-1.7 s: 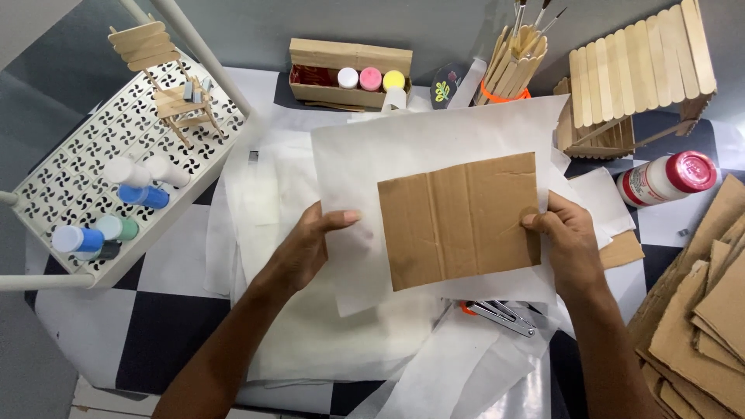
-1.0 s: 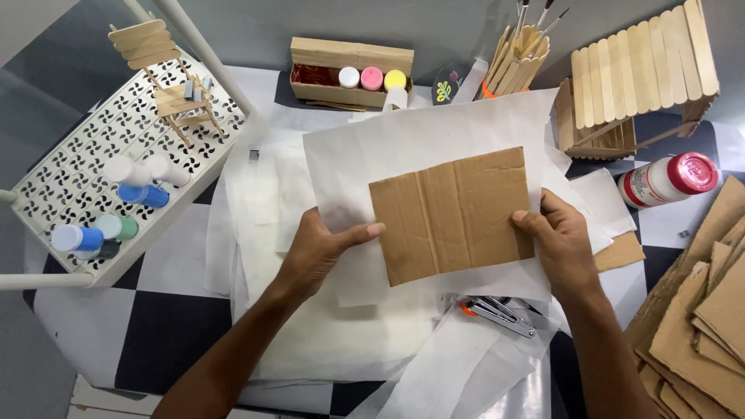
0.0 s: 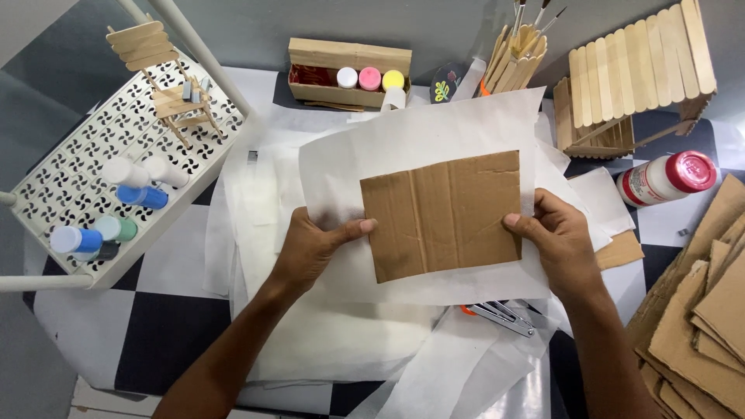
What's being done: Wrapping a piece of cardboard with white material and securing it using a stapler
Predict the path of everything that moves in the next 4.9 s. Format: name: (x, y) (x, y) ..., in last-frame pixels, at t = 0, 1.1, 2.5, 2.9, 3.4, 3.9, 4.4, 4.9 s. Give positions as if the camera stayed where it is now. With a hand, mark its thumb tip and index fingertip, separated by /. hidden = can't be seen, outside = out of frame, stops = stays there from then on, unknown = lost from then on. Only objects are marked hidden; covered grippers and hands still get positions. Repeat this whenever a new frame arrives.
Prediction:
creased brown cardboard piece: (442, 216) (440, 220) (433, 218) (433, 219) (433, 218) (444, 223) (435, 242) (431, 299)
white fabric sheet: (343, 200) (344, 201) (343, 200) (343, 200) (343, 200) (351, 242) (353, 279) (416, 197)
left hand: (388, 225)/(364, 214) (381, 222)/(365, 226) (373, 219)/(359, 223) (372, 222)/(358, 225) (378, 221)/(362, 224) (358, 200)/(353, 199) (363, 208)/(344, 163) (395, 202)/(395, 166)
right hand: (505, 215)/(504, 204) (502, 218)/(497, 211) (491, 214)/(487, 203) (492, 215)/(489, 203) (484, 220)/(482, 202) (497, 221)/(492, 202) (484, 230)/(476, 214) (480, 266)/(472, 251)

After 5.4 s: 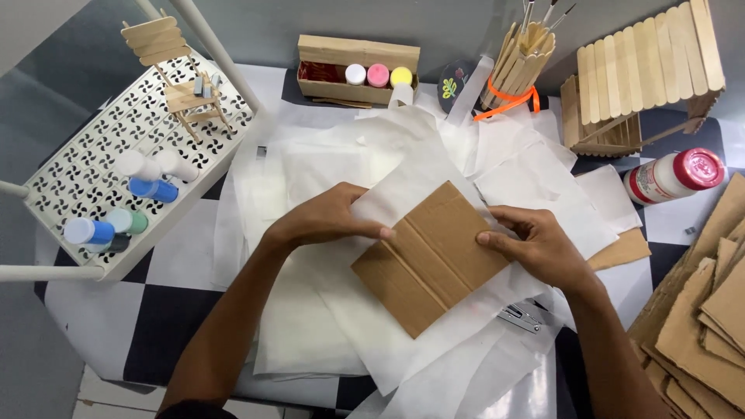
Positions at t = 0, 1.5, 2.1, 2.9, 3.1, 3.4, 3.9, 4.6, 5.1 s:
creased brown cardboard piece: (432, 258) (429, 183) (429, 186) (430, 181) (429, 183) (421, 190) (414, 194) stops
white fabric sheet: (405, 189) (352, 170) (347, 169) (355, 173) (355, 173) (350, 178) (336, 184) stops
left hand: (398, 236)/(388, 229) (397, 212)/(380, 202) (371, 221)/(365, 215) (393, 208)/(352, 143) (381, 209)/(331, 132) (376, 203)/(336, 136) (375, 194)/(345, 168) (365, 201)/(353, 207) (376, 192)/(341, 162)
right hand: (477, 239)/(465, 216) (463, 217)/(481, 197) (469, 225)/(488, 198) (471, 219)/(488, 189) (470, 219)/(486, 189) (462, 223)/(479, 192) (459, 227)/(474, 199) stops

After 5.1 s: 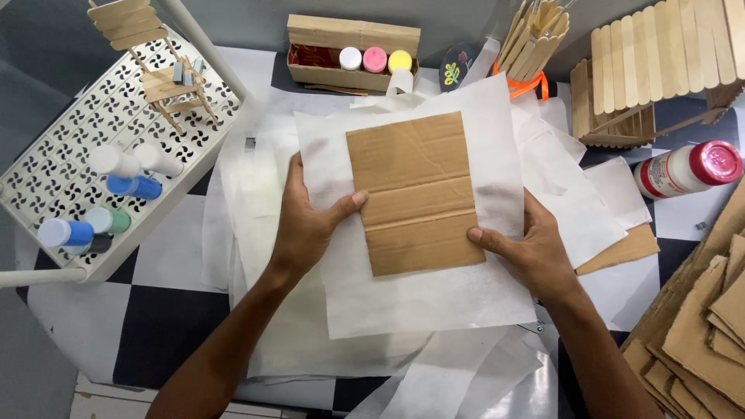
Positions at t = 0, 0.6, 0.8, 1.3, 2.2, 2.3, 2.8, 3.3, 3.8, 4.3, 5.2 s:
creased brown cardboard piece: (416, 193) (414, 195) (412, 194) (413, 192) (411, 188) (411, 189) (425, 225) (426, 228) (422, 231) (420, 231) (397, 183)
white fabric sheet: (331, 177) (334, 165) (329, 161) (326, 158) (322, 152) (322, 153) (341, 167) (347, 183) (341, 186) (337, 187) (305, 162)
left hand: (373, 192)/(335, 158) (366, 202)/(370, 186) (363, 200)/(362, 174) (366, 206)/(358, 168) (366, 206)/(359, 161) (365, 204)/(358, 162) (379, 221)/(375, 183) (362, 207)/(321, 166) (396, 209)/(377, 191) (394, 208)/(378, 202) (363, 178)/(344, 164)
right hand: (463, 230)/(478, 201) (459, 230)/(473, 204) (458, 229)/(473, 203) (461, 225)/(476, 198) (461, 229)/(475, 198) (462, 229)/(476, 198) (475, 213)/(488, 200) (459, 223)/(474, 204) (456, 224)/(471, 206) (455, 223)/(471, 207) (458, 232)/(475, 194)

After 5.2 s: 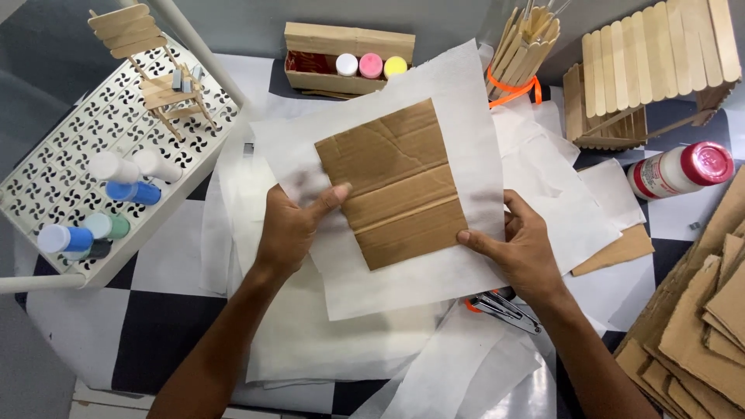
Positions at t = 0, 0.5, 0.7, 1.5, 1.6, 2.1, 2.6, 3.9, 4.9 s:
creased brown cardboard piece: (393, 186) (391, 187) (380, 181) (353, 161) (354, 161) (371, 208) (363, 180) (367, 219) (359, 228)
white fabric sheet: (303, 166) (299, 167) (283, 157) (248, 145) (248, 145) (284, 156) (251, 146) (296, 241) (280, 239)
black-handled scissors: hidden hidden (495, 248) (473, 244) (481, 234) (512, 192) (506, 200) (504, 199) (532, 207)
left hand: (360, 181)/(341, 168) (354, 182)/(335, 164) (344, 172)/(324, 163) (309, 163)/(286, 139) (306, 164)/(283, 136) (334, 190)/(325, 169) (316, 167)/(303, 149) (335, 194)/(339, 176) (322, 195)/(332, 172)
right hand: (455, 234)/(471, 196) (455, 237)/(467, 200) (487, 215)/(482, 196) (477, 256)/(480, 242) (485, 244)/(483, 231) (508, 197)/(506, 185) (490, 196)/(493, 191) (526, 222)/(510, 191) (537, 234)/(519, 194)

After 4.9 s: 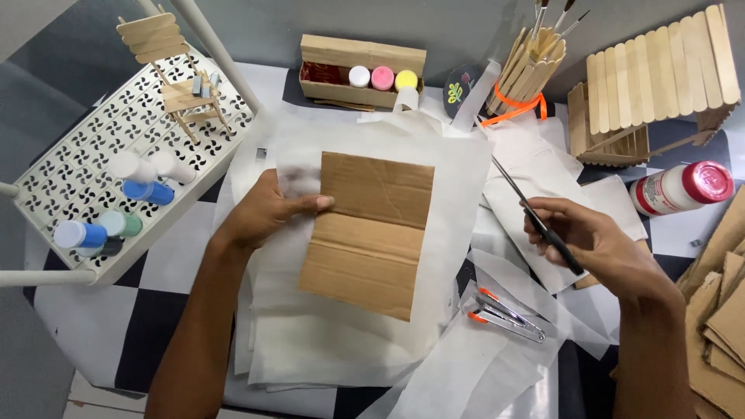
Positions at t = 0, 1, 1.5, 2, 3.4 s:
creased brown cardboard piece: (368, 234) (366, 254) (367, 253) (365, 256) (363, 246)
black-handled scissors: (537, 219) (518, 247) (511, 244) (515, 247) (518, 200)
left hand: (334, 200)/(344, 178) (338, 216)/(345, 196) (340, 216)/(349, 199) (338, 217)/(348, 198) (339, 206)/(350, 194)
right hand: (541, 246)/(524, 206) (522, 282)/(508, 248) (518, 276)/(502, 248) (526, 281)/(506, 251) (522, 233)/(534, 201)

